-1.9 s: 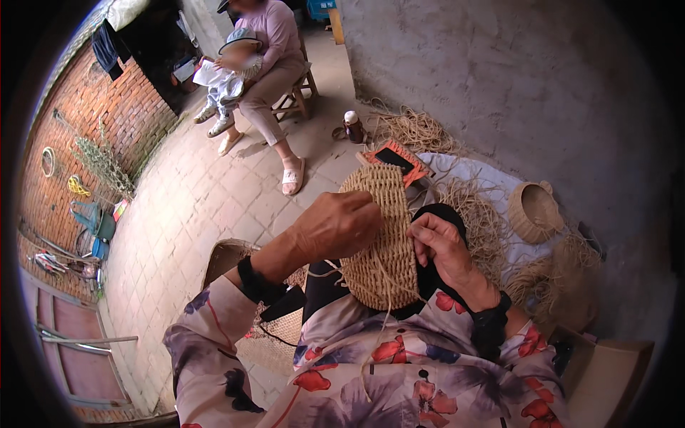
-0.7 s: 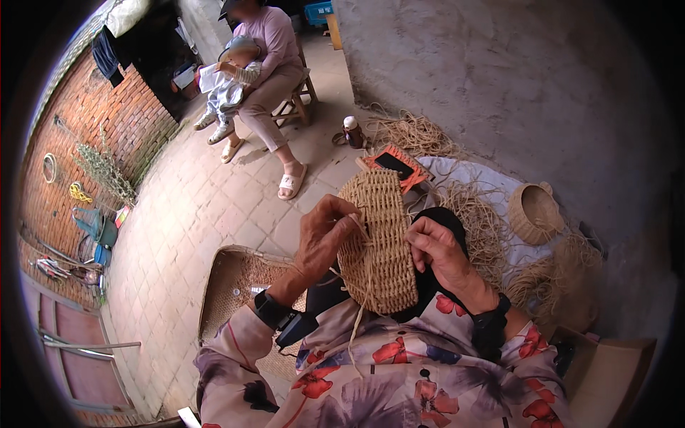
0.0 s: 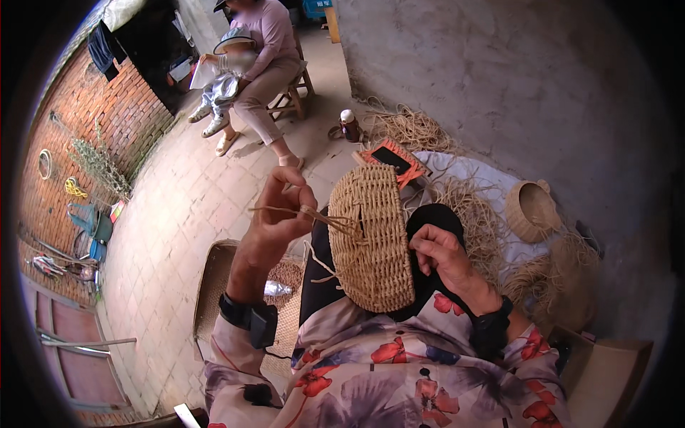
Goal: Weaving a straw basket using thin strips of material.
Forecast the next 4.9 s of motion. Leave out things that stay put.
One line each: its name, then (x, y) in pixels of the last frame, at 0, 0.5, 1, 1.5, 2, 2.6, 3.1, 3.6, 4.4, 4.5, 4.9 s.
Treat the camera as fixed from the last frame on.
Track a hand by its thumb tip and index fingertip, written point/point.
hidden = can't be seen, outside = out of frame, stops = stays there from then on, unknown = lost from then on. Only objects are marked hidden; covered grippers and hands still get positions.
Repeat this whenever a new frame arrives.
thin straw weaving strand: (321, 217) (269, 197) (350, 228) (357, 233) (348, 214) (339, 190) (333, 241) (335, 228) (341, 225) (410, 191) (427, 193)
left hand: (312, 221)/(305, 178) (174, 176)/(188, 181) (349, 215)/(354, 207) (356, 225)/(355, 220) (338, 195)/(341, 191) (318, 153)/(323, 156) (252, 187)/(247, 182) (318, 247)/(316, 243) (341, 303)/(338, 290) (343, 297)/(339, 282) (355, 244)/(368, 234)
right hand: (416, 240)/(415, 244) (425, 224)/(423, 228) (409, 237)/(410, 238) (413, 240)/(414, 243) (420, 238)/(419, 240) (406, 219)/(407, 221) (366, 219)/(372, 212) (377, 215)/(381, 210) (375, 202)/(373, 194) (426, 155)/(419, 157) (463, 199)/(466, 197)

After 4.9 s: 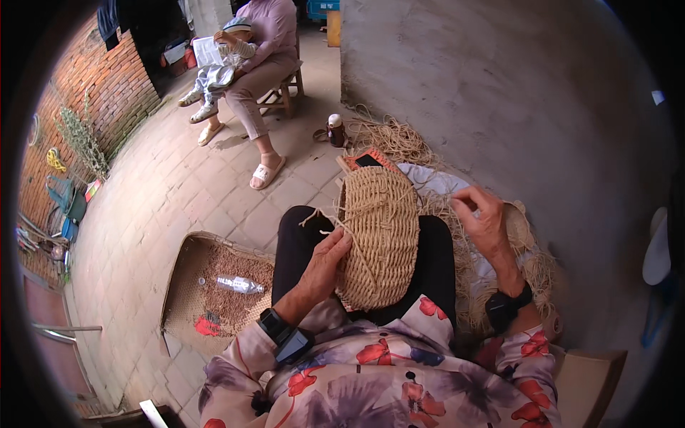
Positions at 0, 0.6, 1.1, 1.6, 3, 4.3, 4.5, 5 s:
large woven straw basket: (378, 238) (398, 245) stops
thin straw weaving strand: (423, 195) (408, 212) (419, 221) (423, 214) (412, 233) hidden hidden (422, 241)
left hand: (352, 237)/(363, 230) (368, 229)/(385, 231) (367, 241)/(385, 244) (380, 243)/(394, 240) (371, 237)/(386, 237) (379, 228)/(397, 232) stops
right hand: (456, 203)/(458, 201) (439, 219)/(435, 211) (431, 222)/(429, 214) (419, 216)/(425, 211) (421, 241)/(417, 236) (417, 251)/(418, 245) (413, 255)/(412, 250) (441, 250)/(436, 241)

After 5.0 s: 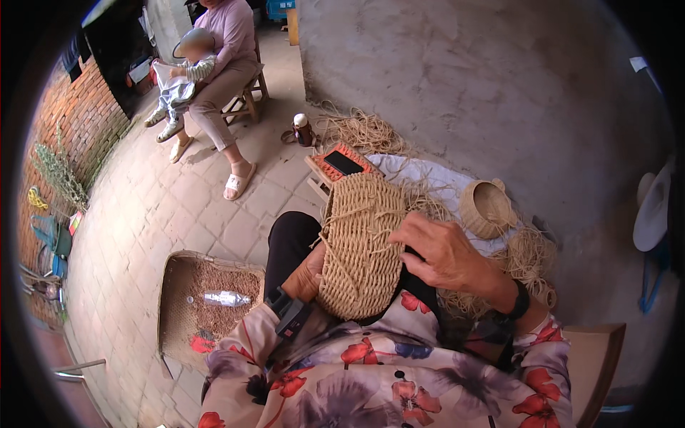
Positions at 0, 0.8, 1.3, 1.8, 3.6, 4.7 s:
large woven straw basket: (363, 246) (358, 243) (362, 238) (359, 239) (359, 229) (357, 231)
thin straw weaving strand: (385, 246) (430, 245) (394, 187) (365, 181) (360, 227) (361, 189)
left hand: (346, 229)/(367, 234) (332, 222)/(357, 218) (329, 242)/(358, 235) (325, 244)/(354, 235) (331, 213)/(357, 211) (331, 216)/(358, 219)
right hand: (407, 253)/(400, 245) (488, 163)/(482, 165) (396, 178)/(396, 175) (395, 165)/(382, 165) (383, 241)/(374, 223) (373, 190)/(372, 183)

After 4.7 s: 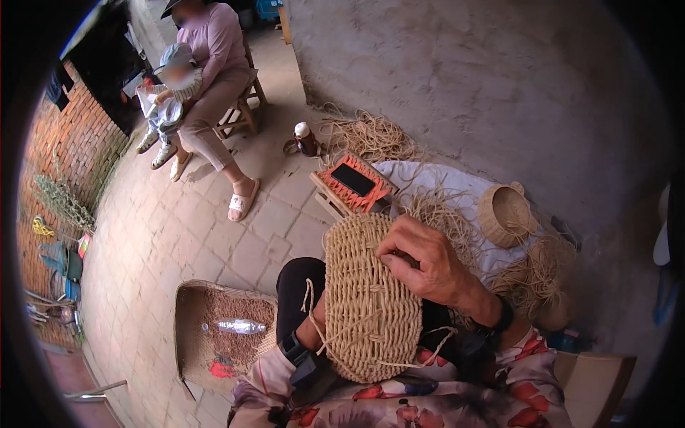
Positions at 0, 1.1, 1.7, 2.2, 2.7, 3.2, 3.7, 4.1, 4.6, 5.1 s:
large woven straw basket: (372, 297) (375, 299) (374, 298) (374, 313) (370, 311) (368, 317) (366, 327) (374, 300) stops
thin straw weaving strand: (375, 259) (377, 269) (393, 284) (397, 365) (393, 357) (388, 349) (384, 342) (465, 401) (398, 346) (399, 346)
left hand: (341, 271)/(372, 271) (349, 275)/(374, 274) (344, 305)/(368, 296) (345, 312)/(373, 307) (358, 318)/(380, 315) (357, 322)/(378, 318) (345, 341)/(372, 327) (351, 313)/(372, 307) (349, 302)/(376, 304) (359, 294)/(380, 298)
right hand: (390, 258)/(388, 252) (391, 260)/(381, 255) (421, 285)/(422, 275) (416, 352)/(411, 345) (396, 356)/(392, 354) (398, 357)/(389, 354) (407, 369)/(404, 368) (556, 400)/(567, 392) (389, 355)/(396, 342) (405, 345)/(411, 349)

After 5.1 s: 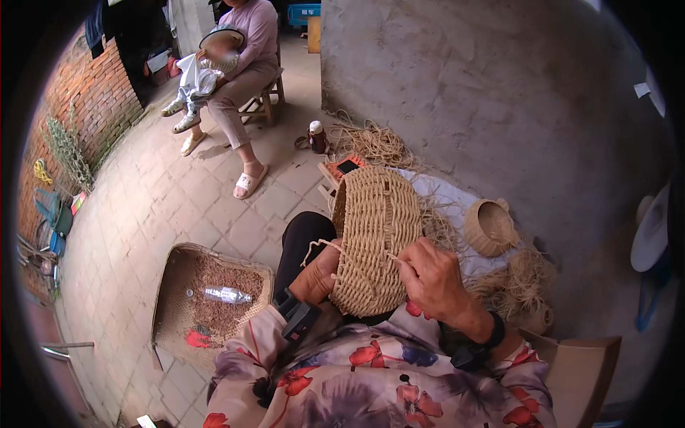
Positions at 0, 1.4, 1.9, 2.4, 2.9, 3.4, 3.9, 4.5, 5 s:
large woven straw basket: (375, 242) (356, 242) (356, 244) (370, 240) (374, 237) stops
thin straw weaving strand: (398, 260) (407, 225) (412, 232) (422, 241) (411, 237) (404, 244) (402, 255) (396, 240) (399, 235)
right hand: (403, 262)/(409, 261) (409, 226)/(415, 222) (404, 230)/(413, 229) (412, 238)/(420, 240) (401, 233)/(411, 235) (401, 245)/(415, 245) (416, 229)/(422, 229) (405, 217)/(394, 204) (409, 219)/(395, 213)

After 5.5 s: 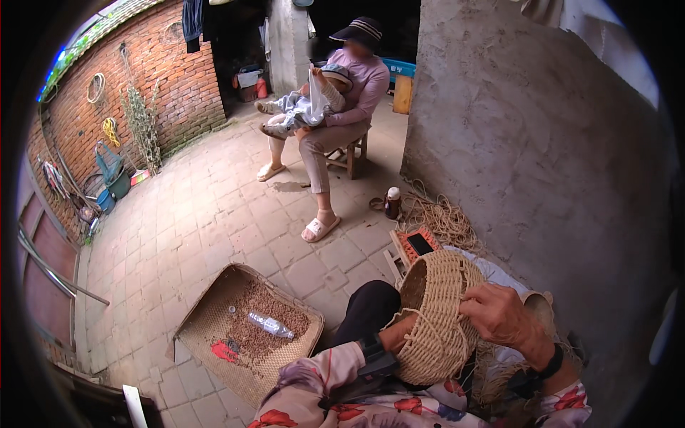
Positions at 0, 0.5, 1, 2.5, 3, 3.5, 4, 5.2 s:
large woven straw basket: (440, 316) (436, 318) (440, 317) (435, 316) (431, 311) (422, 310) (417, 317) (442, 335)
thin straw weaving strand: (462, 326) (468, 308) (470, 306) hidden hidden hidden hidden hidden
left hand: (432, 327)/(448, 318) (430, 334)/(446, 324) (431, 329)/(449, 327) (416, 321)/(431, 315) (418, 321)/(431, 303) (429, 327)/(440, 310) (430, 307)/(445, 298) (440, 359)/(448, 353)
right hand: (474, 315)/(467, 309) (476, 293)/(478, 290) (480, 296)/(467, 279) (498, 331)/(501, 326) (451, 327)/(454, 323) (453, 317)/(458, 316) (454, 311)/(459, 306) (465, 360)/(465, 361)

